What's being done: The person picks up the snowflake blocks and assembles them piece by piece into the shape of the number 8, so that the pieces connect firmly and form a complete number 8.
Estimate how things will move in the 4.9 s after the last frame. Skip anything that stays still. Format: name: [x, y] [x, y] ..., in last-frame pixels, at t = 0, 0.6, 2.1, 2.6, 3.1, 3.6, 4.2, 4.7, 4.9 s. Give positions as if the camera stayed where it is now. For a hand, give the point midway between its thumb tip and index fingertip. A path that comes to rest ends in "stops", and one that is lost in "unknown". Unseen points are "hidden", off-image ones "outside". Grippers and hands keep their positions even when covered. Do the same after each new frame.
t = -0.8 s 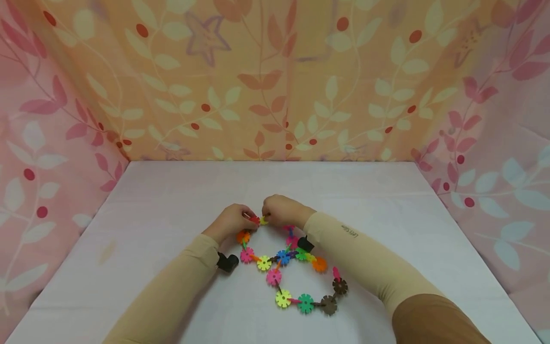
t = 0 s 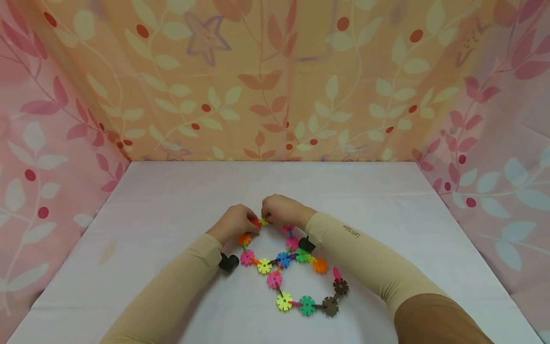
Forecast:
left hand: [258, 230] [260, 228] [259, 216] [299, 250] [315, 259] [315, 256] stops
right hand: [266, 222] [266, 219] [315, 228] [347, 281] [333, 272] [330, 270] [327, 271] [325, 268] [325, 266]

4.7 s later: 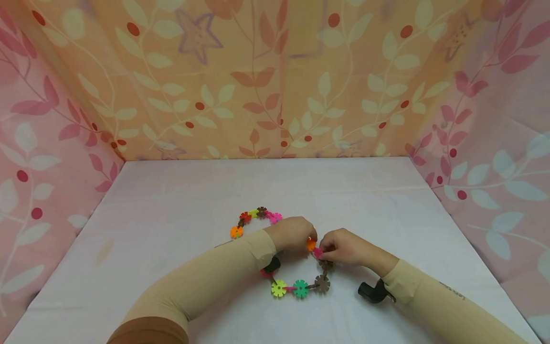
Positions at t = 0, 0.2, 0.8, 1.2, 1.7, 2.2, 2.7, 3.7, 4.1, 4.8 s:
colorful snowflake block figure-eight assembly: [277, 248] [277, 248] [276, 249] [274, 248] [269, 248] [266, 254] [277, 245] [277, 243] [277, 241] [277, 238]
left hand: [311, 249] [310, 247] [306, 248] [303, 249] [258, 216] [236, 230] [260, 211] [262, 297] [258, 294] [260, 288]
right hand: [320, 262] [320, 261] [318, 259] [316, 255] [311, 265] [286, 228] [288, 212] [275, 306] [277, 304] [272, 299]

